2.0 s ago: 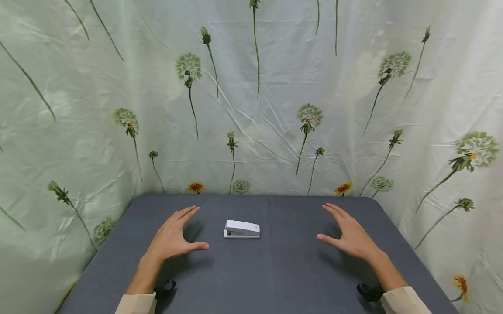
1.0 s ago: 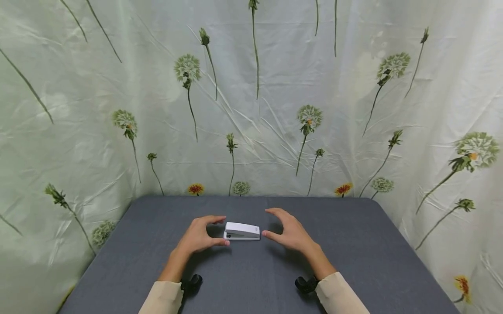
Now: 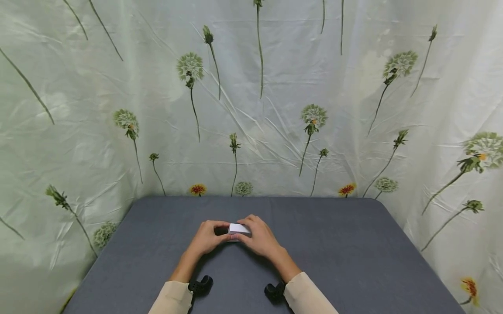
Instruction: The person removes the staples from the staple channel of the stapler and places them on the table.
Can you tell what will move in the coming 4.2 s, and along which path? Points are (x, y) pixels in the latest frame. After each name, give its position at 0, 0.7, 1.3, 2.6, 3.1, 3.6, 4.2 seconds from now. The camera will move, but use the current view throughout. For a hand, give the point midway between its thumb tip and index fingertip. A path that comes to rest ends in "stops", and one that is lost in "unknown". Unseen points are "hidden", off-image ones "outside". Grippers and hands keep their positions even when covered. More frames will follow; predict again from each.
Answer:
white stapler: (242, 230) (244, 229) (250, 234) (257, 235) stops
right hand: (232, 231) (236, 225) (246, 219) (277, 224) (282, 229) (282, 231) (270, 226)

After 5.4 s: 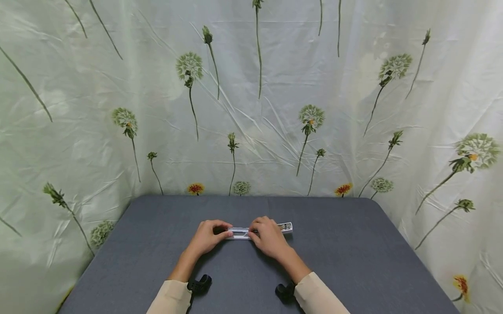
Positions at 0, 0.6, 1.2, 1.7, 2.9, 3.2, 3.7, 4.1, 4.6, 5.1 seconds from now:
silver strip of staples: hidden (244, 229) (245, 228) (265, 223) (302, 231) (302, 233) stops
right hand: (245, 235) (243, 233) (243, 231) (264, 226) (302, 232) (302, 235) (302, 237) (303, 236) (303, 230) (289, 221)

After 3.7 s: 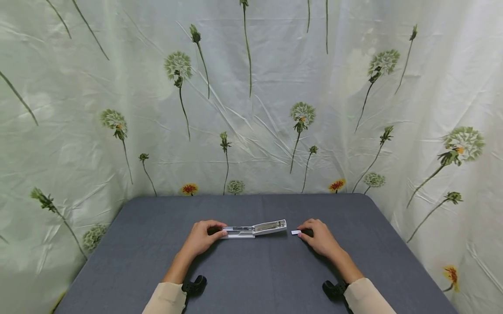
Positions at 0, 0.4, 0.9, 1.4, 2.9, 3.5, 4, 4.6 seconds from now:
white stapler: (251, 232) (250, 232) (251, 232) (250, 232) (268, 227) stops
right hand: (296, 234) (297, 233) (297, 227) (283, 218) (231, 234) (229, 233) (227, 232) (225, 230)

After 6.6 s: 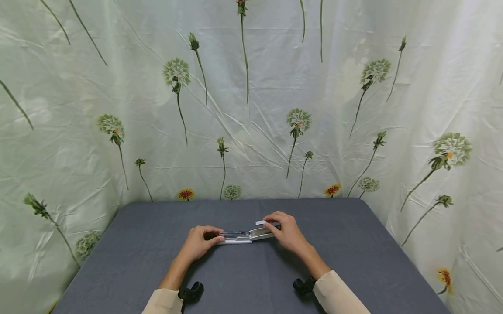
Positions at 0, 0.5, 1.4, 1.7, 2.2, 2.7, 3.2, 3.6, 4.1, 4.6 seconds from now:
silver strip of staples: (260, 222) (277, 217) (302, 221) (308, 223) (311, 228) (310, 234) stops
right hand: (261, 224) (278, 220) (304, 224) (309, 225) (312, 230) (311, 236) (309, 236) stops

